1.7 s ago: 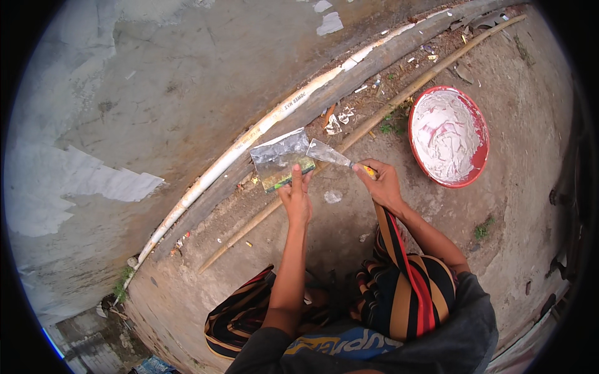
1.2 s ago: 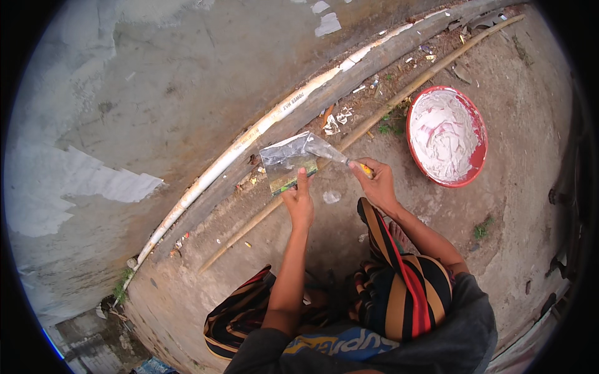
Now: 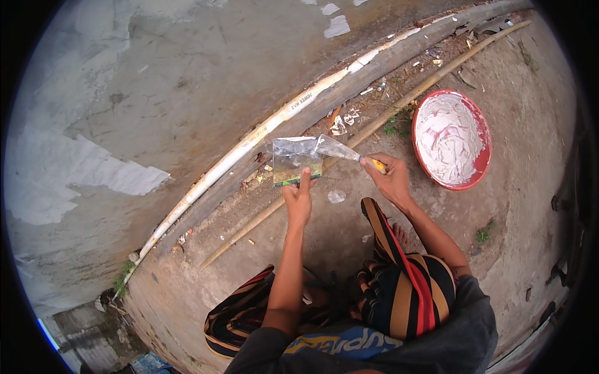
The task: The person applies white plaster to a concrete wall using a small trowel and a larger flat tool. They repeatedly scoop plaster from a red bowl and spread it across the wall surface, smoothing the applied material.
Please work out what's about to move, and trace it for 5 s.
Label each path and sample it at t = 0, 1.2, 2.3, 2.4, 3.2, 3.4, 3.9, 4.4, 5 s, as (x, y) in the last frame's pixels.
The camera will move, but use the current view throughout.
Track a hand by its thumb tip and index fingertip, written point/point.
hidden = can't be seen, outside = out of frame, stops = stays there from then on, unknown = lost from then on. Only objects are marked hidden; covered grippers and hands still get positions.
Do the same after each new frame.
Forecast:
putty knife with yellow handle: (350, 155) (363, 139) (332, 146) (332, 146) (399, 149) (457, 154) (463, 138) (455, 134) (467, 148)
wide flat metal scraper with green grip: (297, 161) (296, 164) (320, 184) (321, 184) (261, 170) (269, 172) (372, 152) (377, 152) (384, 192)
left hand: (307, 169)/(299, 162) (295, 171)/(292, 165) (304, 172)/(302, 165) (303, 172)/(301, 165) (253, 174)/(253, 167) (259, 170)/(263, 165) (354, 149)/(358, 141) (402, 129)/(397, 133) (410, 160)/(411, 144)
right hand: (362, 162)/(364, 161) (376, 153)/(375, 155) (332, 168)/(338, 170) (331, 169)/(338, 171) (403, 166)/(412, 152) (463, 166)/(466, 163) (470, 137)/(469, 136) (460, 140)/(460, 139) (472, 156)/(473, 148)

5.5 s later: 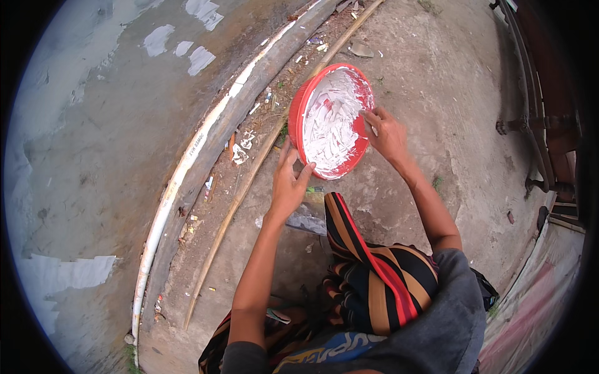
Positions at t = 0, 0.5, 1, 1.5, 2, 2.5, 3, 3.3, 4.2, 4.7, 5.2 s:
putty knife with yellow handle: (361, 115) (359, 90) (378, 108) (378, 107) (361, 106) (353, 126) (356, 110) (362, 116) (363, 135) (364, 151) (359, 134)
wide flat metal scraper with green grip: (309, 211) (281, 188) (289, 199) (290, 202) (298, 204) (301, 203) (302, 196) (300, 197) (306, 197) (309, 198) (301, 199)
left hand: (311, 162)/(305, 143) (300, 136)/(294, 120) (304, 144)/(295, 131) (306, 148)/(297, 133) (311, 151)/(301, 136) (315, 149)/(305, 135) (319, 142)/(309, 128) stops
right hand: (368, 125)/(362, 114) (376, 96)/(363, 89) (387, 117)/(380, 106) (382, 118)/(378, 107) (371, 118)/(361, 108) (366, 134)/(356, 125) (367, 120)/(359, 111) (375, 125)/(367, 116) (375, 144)/(372, 134) (371, 156)/(368, 150) (364, 138)/(362, 134)

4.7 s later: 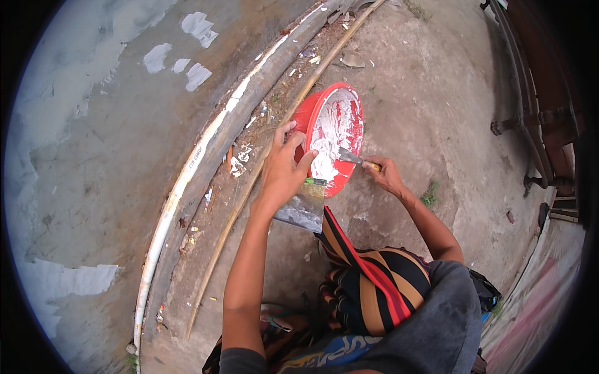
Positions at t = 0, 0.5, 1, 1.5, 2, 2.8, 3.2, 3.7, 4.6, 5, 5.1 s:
putty knife with yellow handle: (358, 160) (353, 144) (350, 135) (363, 136) (351, 148) (349, 157) (353, 88) outside (182, 33) (228, 17) (236, 12)
wide flat metal scraper with green grip: (303, 207) (296, 208) (295, 201) (293, 210) (286, 207) (285, 210) (302, 218) (254, 241) (268, 252) (264, 253) (263, 254)
red bowl of white plaster: (329, 139) (327, 140) (325, 137) (333, 142) (327, 141) (322, 144) (346, 146) (352, 144) stops
left hand: (312, 152)/(303, 140) (309, 155)/(300, 142) (308, 150)/(298, 138) (311, 159)/(302, 144) (303, 155)/(296, 146) (288, 162)/(289, 157) (309, 175)/(312, 176) (255, 212)/(260, 215) (270, 217)/(275, 217) (264, 220)/(269, 219) (261, 219)/(267, 220)
right hand: (365, 165)/(363, 159) (357, 147)/(356, 143) (359, 140)/(354, 138) (368, 144)/(366, 133) (354, 153)/(353, 143) (355, 154)/(351, 155) (369, 97)/(355, 88) outside (176, 64)/(180, 40) (240, 29)/(237, 17) (250, 23)/(244, 12)

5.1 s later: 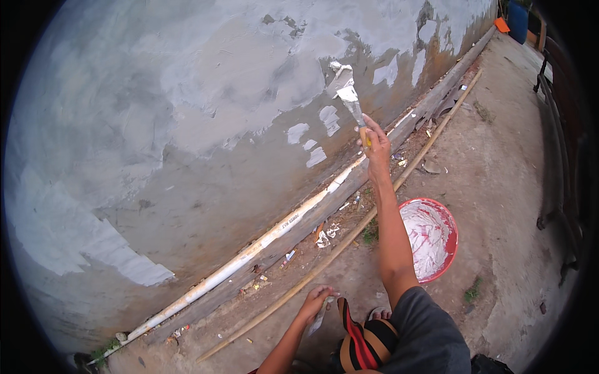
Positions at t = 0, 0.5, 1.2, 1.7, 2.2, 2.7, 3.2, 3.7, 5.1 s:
putty knife with yellow handle: (358, 115) (403, 125) (449, 249) (440, 256) (418, 259) (439, 246) (435, 240) (416, 246) (445, 233)
wide flat metal scraper with green grip: (319, 316) (309, 315) (337, 301) (376, 286) (380, 290) (375, 291) (375, 284) (375, 285) (342, 292)
left hand: (329, 287)/(333, 289) (306, 298)/(315, 308) (354, 276)/(357, 272) (394, 263)/(393, 255) (398, 266)/(400, 257) (394, 265)/(395, 258) (394, 261)/(393, 252) (394, 263)/(393, 253) (345, 277)/(347, 275)
right hand: (367, 128)/(363, 117) (416, 147)/(410, 136) (452, 251)/(453, 246) (439, 259)/(445, 254) (422, 263)/(423, 257) (446, 252)/(442, 244) (445, 240)/(439, 236) (424, 246)/(417, 242) (453, 235)/(447, 235)

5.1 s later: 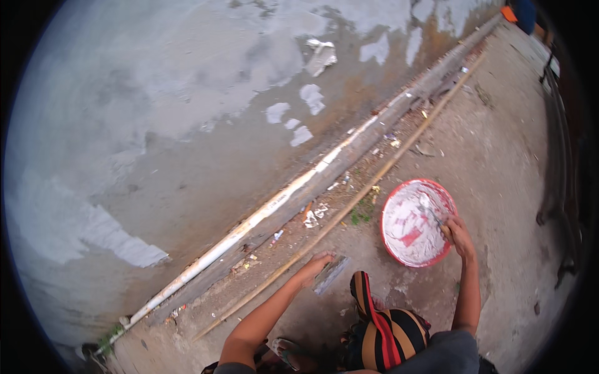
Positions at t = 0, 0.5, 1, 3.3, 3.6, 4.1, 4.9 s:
putty knife with yellow handle: (437, 219) (443, 194) (398, 88) (310, 167) (271, 214) (271, 234) (257, 232)
wide flat metal scraper with green grip: (329, 274) (247, 291) (237, 307) (251, 296) (270, 252) (279, 220) (282, 225)
left hand: (332, 259)/(335, 257) (239, 289)/(244, 282) (227, 304)/(232, 293) (239, 304)/(239, 287) (272, 269)/(264, 247) (278, 236)/(283, 219) (252, 233)/(269, 227)
right hand: (445, 222)/(439, 221) (453, 201)/(443, 198) (403, 100)/(397, 92) (313, 178)/(311, 162) (291, 224)/(289, 210) (287, 239)/(288, 228) (292, 264)/(285, 242)

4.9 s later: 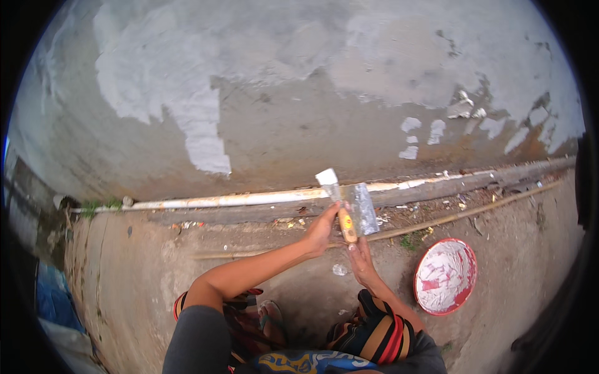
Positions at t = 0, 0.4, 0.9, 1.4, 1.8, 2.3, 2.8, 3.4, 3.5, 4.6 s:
putty knife with yellow handle: (338, 203) (329, 216) (255, 236) (259, 237) (254, 242) (268, 244) (268, 246) (295, 244) (291, 245) (279, 255)
wide flat metal scraper with green grip: (358, 210) (359, 208) (479, 165) (471, 135) (476, 121) (445, 111) (490, 109) (451, 122) (479, 116) (489, 95)
left hand: (335, 201)/(347, 206) (324, 219)/(334, 227) (254, 238)/(267, 243) (257, 240)/(268, 247) (251, 244)/(261, 251) (266, 246)/(276, 253) (266, 249)/(276, 257) (292, 247)/(301, 256) (288, 248)/(298, 258) (278, 259)/(287, 268)
right hand: (347, 246)/(349, 225) (362, 225)/(361, 216) (485, 167)/(483, 164) (479, 132)/(478, 131) (477, 120)/(477, 118) (446, 124)/(451, 114) (492, 114)/(495, 111) (461, 125)/(463, 117) (480, 119)/(478, 115) (489, 102)/(493, 93)

